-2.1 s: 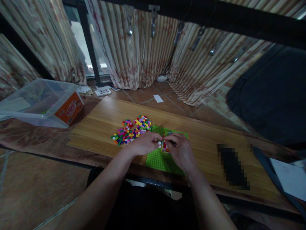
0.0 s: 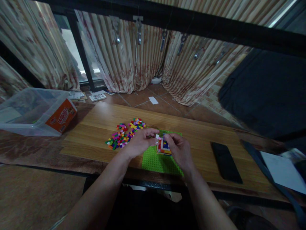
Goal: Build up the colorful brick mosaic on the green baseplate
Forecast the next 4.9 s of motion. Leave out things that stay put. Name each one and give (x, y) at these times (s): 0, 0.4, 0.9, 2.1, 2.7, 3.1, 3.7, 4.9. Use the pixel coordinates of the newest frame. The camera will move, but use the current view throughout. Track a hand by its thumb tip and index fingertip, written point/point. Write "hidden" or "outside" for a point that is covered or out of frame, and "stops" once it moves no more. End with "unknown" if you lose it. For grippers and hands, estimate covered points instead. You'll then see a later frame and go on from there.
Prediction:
left hand: (159, 142)/(161, 134) (164, 142)/(166, 134) (161, 137)/(162, 130) (153, 144)/(158, 143) stops
right hand: (165, 135)/(163, 141) (163, 138)/(162, 142) (170, 135)/(169, 136) (169, 140)/(166, 140) (166, 141)/(163, 142) (165, 141)/(162, 143) (167, 140)/(165, 140) (165, 138)/(170, 135)

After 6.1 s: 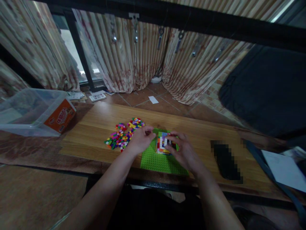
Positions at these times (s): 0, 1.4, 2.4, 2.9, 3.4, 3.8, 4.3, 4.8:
small lilac brick: hidden hidden hidden hidden (166, 132) (173, 139) (167, 140) (166, 140)
left hand: (154, 134)/(155, 131) (164, 143)/(163, 138) (134, 120)/(132, 119) (132, 121)/(131, 119) (147, 132)/(149, 132) (153, 135)/(156, 135) (155, 137)/(157, 138) (153, 136)/(156, 138)
right hand: (167, 146)/(164, 139) (173, 140)/(169, 136) (138, 152)/(134, 154) (136, 148)/(132, 149) (167, 133)/(164, 131) (174, 138)/(171, 138) (169, 143)/(165, 143) (169, 142)/(163, 137)

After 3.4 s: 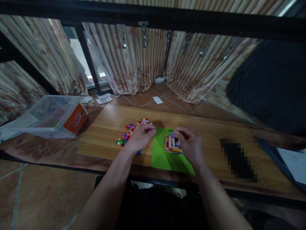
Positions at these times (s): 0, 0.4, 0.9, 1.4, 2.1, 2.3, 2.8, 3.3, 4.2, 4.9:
small lilac brick: (175, 131) (182, 138) (176, 139) (175, 139) (176, 139) (176, 139) (177, 139) hidden hidden hidden
left hand: (156, 132)/(158, 131) (162, 134)/(164, 135) (164, 136)/(166, 137) (162, 135)/(165, 137) (162, 136)/(164, 137) (163, 136)/(165, 138) (162, 136)/(164, 138) (158, 133)/(160, 133) (141, 123)/(143, 123) (148, 125)/(150, 126)
right hand: (176, 132)/(173, 130) (183, 137)/(180, 137) (179, 142)/(174, 142) (178, 141)/(172, 136) (179, 138)/(180, 135) (178, 138)/(179, 135) (177, 138)/(178, 136) (177, 137)/(179, 135) (138, 156)/(135, 153) (160, 141)/(156, 136)

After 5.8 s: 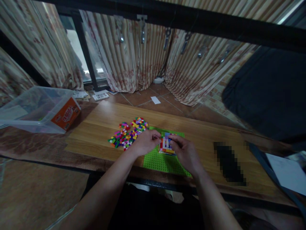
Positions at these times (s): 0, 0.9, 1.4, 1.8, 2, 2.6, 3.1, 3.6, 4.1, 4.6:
left hand: (159, 140)/(162, 140) (161, 141)/(163, 141) (162, 140)/(162, 137) (167, 141)/(161, 132) (166, 141)/(161, 132) (151, 126)/(150, 124) (128, 117)/(129, 117) (128, 119)/(129, 117) (139, 121)/(140, 126) (154, 131)/(154, 131)
right hand: (171, 141)/(166, 138) (166, 142)/(163, 143) (173, 137)/(171, 138) (176, 138)/(173, 138) (176, 138)/(173, 138) (156, 144)/(152, 144) (137, 150)/(132, 149) (131, 144)/(127, 144) (145, 129)/(142, 130) (155, 129)/(154, 127)

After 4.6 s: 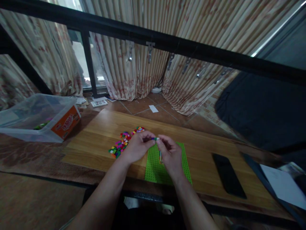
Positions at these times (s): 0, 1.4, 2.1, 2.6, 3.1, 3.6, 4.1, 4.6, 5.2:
small dark green brick: (155, 139) (158, 139) (156, 139) (158, 140) (162, 143) (172, 146) (178, 149) (167, 144) (164, 142)
left hand: (157, 142)/(157, 142) (160, 142)/(159, 142) (157, 141)/(158, 142) (159, 143)/(159, 144) (163, 147)/(165, 146) (172, 150)/(172, 149) (178, 153)/(176, 151) (169, 147)/(168, 146) (165, 145)/(164, 144)
right hand: (158, 141)/(158, 138) (176, 153)/(175, 152) (172, 155)/(172, 154) (172, 155)/(173, 152) (176, 153)/(178, 151) (174, 150)/(172, 146) (182, 150)/(180, 148) (183, 149)/(178, 147) (173, 153)/(173, 151)

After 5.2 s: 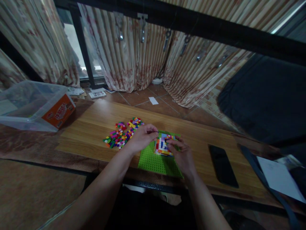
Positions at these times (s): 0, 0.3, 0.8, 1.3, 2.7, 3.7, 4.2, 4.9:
left hand: (159, 135)/(158, 134) (158, 135)/(157, 134) (158, 135)/(158, 134) (158, 136)/(158, 135) (167, 145)/(169, 147) (166, 145)/(169, 145) stops
right hand: (168, 144)/(167, 142) (168, 144)/(168, 142) (167, 144)/(167, 142) (167, 144)/(169, 141) (178, 139)/(177, 138) (173, 141)/(171, 140) (174, 140)/(173, 139) (177, 140)/(174, 139)

